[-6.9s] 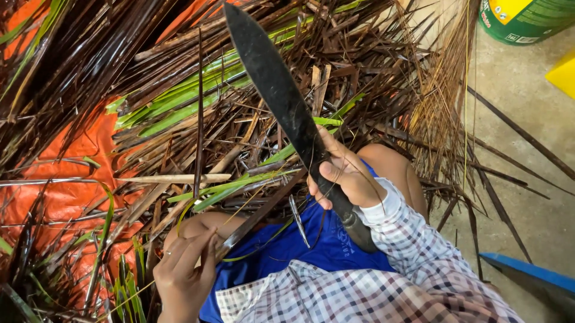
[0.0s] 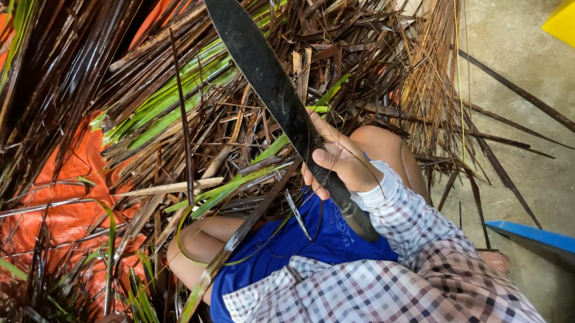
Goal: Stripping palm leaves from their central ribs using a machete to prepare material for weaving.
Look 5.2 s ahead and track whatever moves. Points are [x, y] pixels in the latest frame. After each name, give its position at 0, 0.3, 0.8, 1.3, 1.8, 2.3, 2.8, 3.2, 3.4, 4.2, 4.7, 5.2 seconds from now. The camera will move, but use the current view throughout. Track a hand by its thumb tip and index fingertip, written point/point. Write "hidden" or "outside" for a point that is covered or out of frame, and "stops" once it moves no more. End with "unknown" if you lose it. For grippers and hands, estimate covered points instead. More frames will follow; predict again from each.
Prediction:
black machete: [292, 115] [287, 118] [291, 115] [280, 121] [266, 132] [285, 121] [280, 122] [275, 130] [269, 140] [252, 160] [259, 157] [250, 174]
thin palm rib with tan leaf end: hidden hidden hidden hidden hidden [334, 107] [277, 140] [266, 155] [264, 154] [228, 171] [203, 188] [200, 191]
right hand: [314, 155]/[303, 111] [312, 159]/[300, 115] [314, 158]/[306, 110] [301, 148]/[299, 101] [292, 157]/[275, 135] [302, 142]/[292, 102] [299, 144]/[290, 108] [295, 148]/[281, 117] [292, 155]/[281, 123] [278, 173]/[262, 160] [278, 164]/[264, 150] [268, 177]/[259, 172]

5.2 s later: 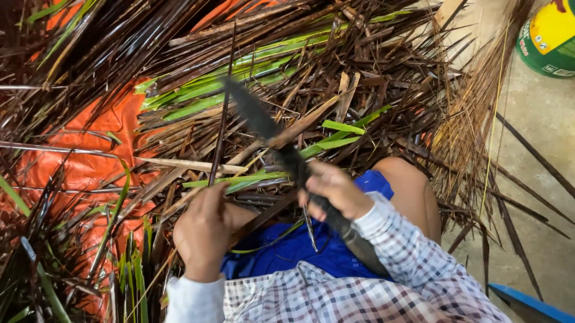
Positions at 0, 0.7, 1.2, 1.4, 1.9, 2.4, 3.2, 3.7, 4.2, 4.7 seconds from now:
black machete: [301, 172] [282, 195] [332, 151] [353, 141] [306, 165] [279, 192] [319, 205] [316, 208] stops
thin palm rib with tan leaf end: [235, 178] [239, 184] [234, 206] [193, 219] [227, 193] [235, 190] [238, 188] [263, 182] [309, 169] [540, 180]
left hand: [219, 198]/[225, 186] [239, 187]/[249, 187] [228, 212]/[234, 211] [185, 229]/[194, 218] [215, 206]/[221, 197] [218, 206]/[228, 199] [220, 209]/[224, 201] [242, 206]/[247, 203] [260, 192]/[266, 184] [203, 177]/[208, 174]
right hand: [308, 181]/[298, 174] [290, 202]/[273, 193] [336, 157]/[328, 150] [352, 140]/[350, 140] [322, 189]/[302, 166] [296, 208]/[274, 193] [303, 183]/[299, 176] [352, 153]/[369, 163] [404, 155]/[395, 150] [552, 209]/[543, 198]

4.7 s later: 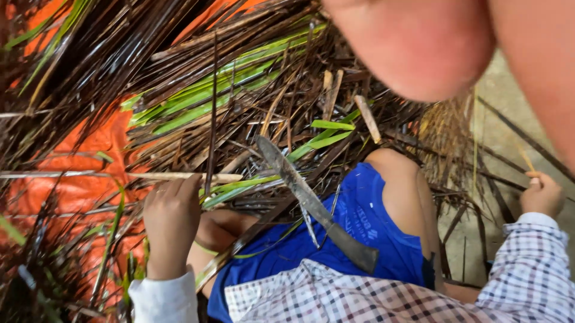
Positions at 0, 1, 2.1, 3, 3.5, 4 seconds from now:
black machete: [314, 206] [314, 206] [303, 180] [310, 142] [322, 177] [334, 201]
long dark brown palm leaf: hidden hidden hidden [195, 57] [251, 101] [253, 110]
left hand: [195, 181]/[200, 178] [206, 151]/[208, 124] [204, 113]/[207, 107] [200, 117]/[179, 99] [223, 188]/[214, 174] [232, 238]/[210, 222]
right hand: [537, 181]/[527, 172] [428, 136]/[429, 127] [306, 180]/[311, 188] [330, 188]/[322, 176] [322, 183]/[319, 174] [316, 193]/[312, 189]

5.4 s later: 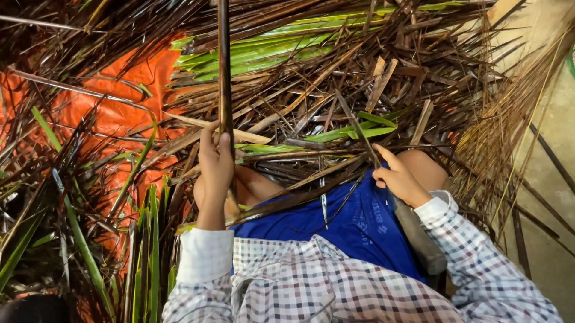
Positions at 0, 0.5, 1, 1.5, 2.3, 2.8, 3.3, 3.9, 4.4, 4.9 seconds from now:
black machete: [385, 179] [374, 167] [329, 171] [330, 157] [322, 160] [320, 160] [317, 160] [341, 145] [302, 171] [307, 169]
long dark brown palm leaf: [224, 45] [270, 50] [411, 48] [454, 79] [430, 85] [364, 69] [378, 78] [406, 76] [368, 74] [435, 90]
left hand: [224, 136]/[220, 123] [278, 162]/[278, 155] [315, 147]/[324, 150] [316, 159]/[323, 140] [314, 159]/[325, 150] [297, 150]/[310, 150] [313, 162]/[321, 166] [290, 177]/[299, 175] [307, 159]/[312, 163] [303, 166]/[306, 171]
right hand: [376, 177]/[375, 148] [373, 164]/[371, 153] [340, 179]/[343, 139] [345, 177]/[349, 137] [336, 178]/[338, 139] [334, 179]/[336, 140] [330, 180]/[330, 144] [348, 160]/[353, 127] [316, 191]/[320, 150] [322, 188]/[324, 150]

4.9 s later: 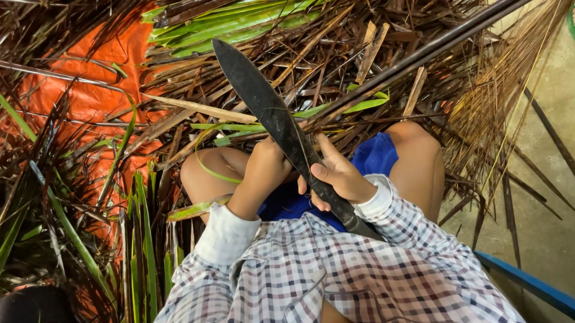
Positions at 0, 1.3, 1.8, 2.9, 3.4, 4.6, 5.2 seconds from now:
black machete: [295, 145] [362, 109] [395, 95] [436, 89] [367, 83] [314, 106] [306, 109]
long dark brown palm leaf: [431, 51] [428, 47] [398, 72] [255, 89] [178, 34] [395, 47] [401, 57]
left hand: [291, 143]/[295, 148] [247, 166]/[253, 169] [189, 165]/[199, 161] [50, 201]/[53, 200] [190, 135]/[192, 119] [262, 142]/[271, 124] [281, 134]/[283, 122]
right hand: [311, 166]/[312, 125] [365, 122]/[374, 88] [398, 96]/[419, 65] [447, 67]/[478, 39] [373, 101]/[373, 65] [332, 124]/[330, 86] [329, 139]/[322, 99]

